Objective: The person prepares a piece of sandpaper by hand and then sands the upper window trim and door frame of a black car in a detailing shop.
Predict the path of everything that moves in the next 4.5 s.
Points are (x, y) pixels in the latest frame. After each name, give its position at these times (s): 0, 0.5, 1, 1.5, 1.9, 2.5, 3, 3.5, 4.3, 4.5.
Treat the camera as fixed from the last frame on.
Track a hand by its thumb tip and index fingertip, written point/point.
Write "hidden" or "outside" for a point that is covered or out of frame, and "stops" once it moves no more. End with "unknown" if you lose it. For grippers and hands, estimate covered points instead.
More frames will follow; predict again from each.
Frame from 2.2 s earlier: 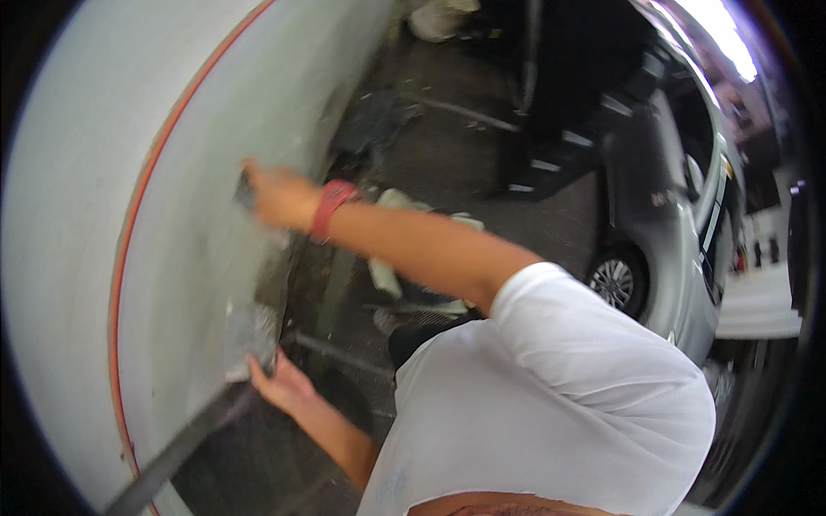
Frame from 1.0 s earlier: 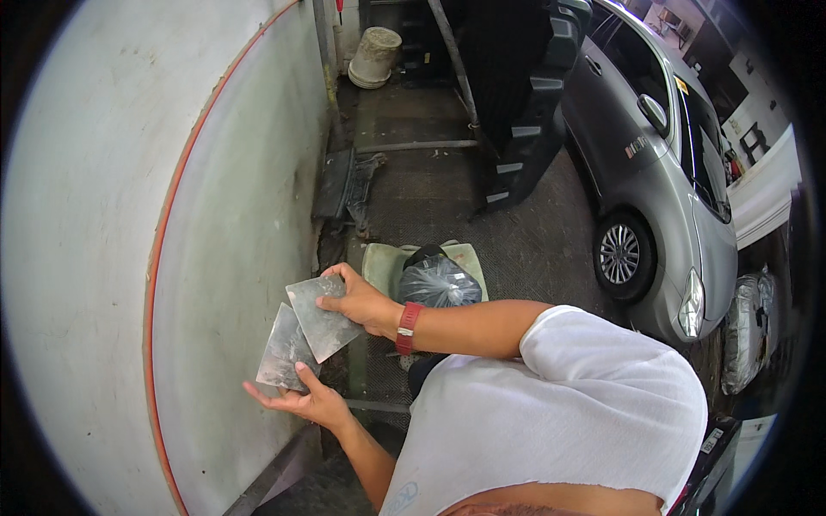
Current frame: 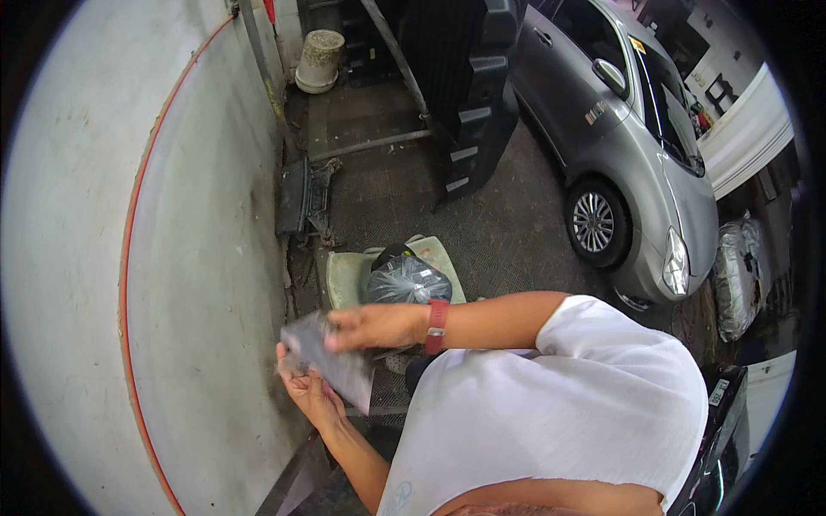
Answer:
gray metal putty spreader: (302, 348) (484, 247) (611, 215) (659, 242) (686, 258) (707, 324) (724, 332) (737, 326) (748, 323) (745, 332)
gray metal putty spreader: (338, 364) (518, 224) (627, 242) (680, 268) (691, 269) (721, 322) (724, 347) (737, 347) (749, 330) (752, 326)
left hand: (309, 362)/(293, 345) (498, 257)/(479, 247) (616, 220)/(606, 211) (661, 242)/(655, 239) (691, 266)/(686, 267) (711, 326)/(705, 328) (725, 332)/(723, 331) (738, 326)/(735, 329) (748, 330)/(746, 329) (747, 330)/(744, 330)
right hand: (329, 339)/(321, 338) (526, 214)/(519, 208) (638, 237)/(626, 229) (688, 265)/(685, 266) (696, 273)/(698, 278) (722, 325)/(722, 330) (728, 348)/(723, 345) (739, 346)/(737, 349) (750, 330)/(748, 332) (753, 328)/(752, 330)

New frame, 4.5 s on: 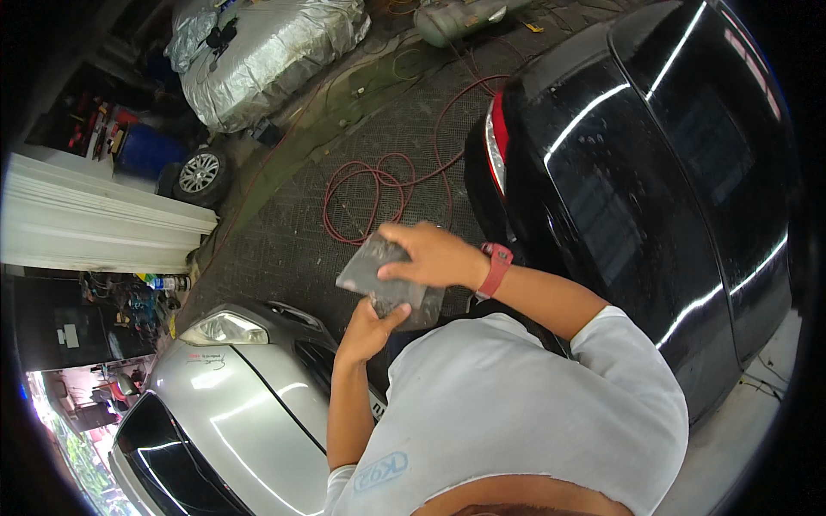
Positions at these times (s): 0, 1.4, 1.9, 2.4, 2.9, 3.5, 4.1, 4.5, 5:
gray metal putty spreader: (410, 303) (400, 5) outside outside outside outside outside outside outside
gray metal putty spreader: (378, 270) (467, 4) outside outside outside outside outside outside outside
left hand: (404, 300)/(400, 287) outside/(393, 3) outside outside outside outside outside outside outside
right hand: (386, 267)/(387, 239) (479, 4)/(477, 6) outside outside outside outside outside outside outside

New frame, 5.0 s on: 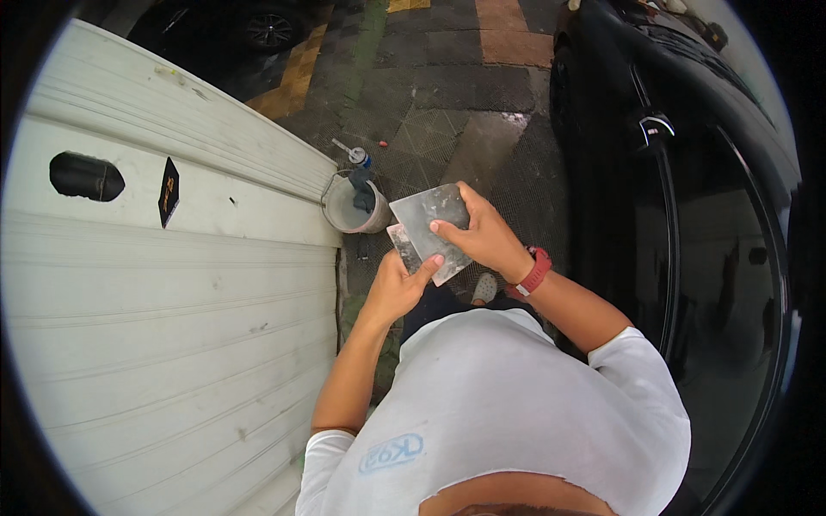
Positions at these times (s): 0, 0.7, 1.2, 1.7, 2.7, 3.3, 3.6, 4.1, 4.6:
gray metal putty spreader: (404, 246) (383, 57) (361, 18) outside outside (285, 7) outside outside outside
gray metal putty spreader: (434, 230) (436, 49) (365, 16) outside outside (306, 2) outside outside outside
left hand: (438, 256)/(435, 253) (380, 63)/(387, 69) (362, 19)/(362, 20) outside outside/(315, 2) (294, 5)/(297, 9) outside outside outside
right hand: (435, 224)/(442, 205) (437, 42)/(444, 42) (367, 6)/(366, 12) outside outside outside/(297, 2) outside outside outside

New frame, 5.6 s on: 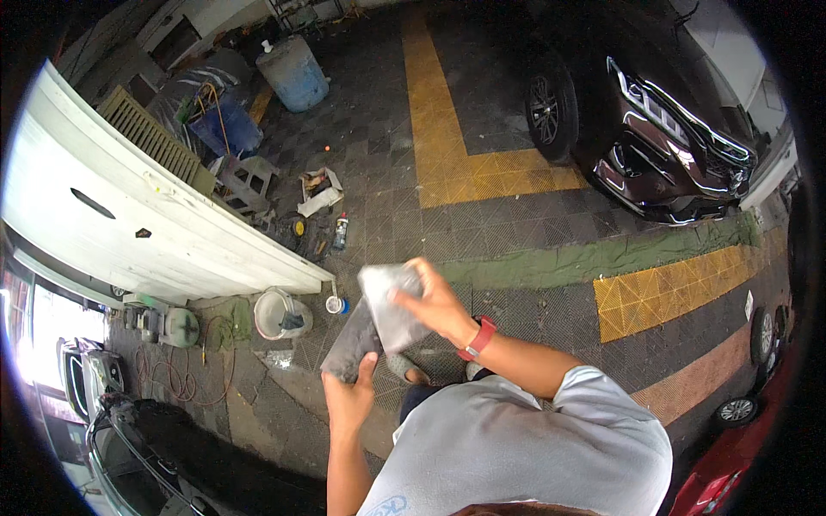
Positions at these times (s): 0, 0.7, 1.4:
gray metal putty spreader: (351, 343) (367, 342) (394, 342)
gray metal putty spreader: (394, 304) (396, 379) (420, 323)
left hand: (374, 353)/(364, 340) (377, 361)/(359, 328) (414, 347)/(401, 336)
right hand: (390, 291)/(399, 274) (394, 360)/(385, 340) (419, 303)/(426, 286)

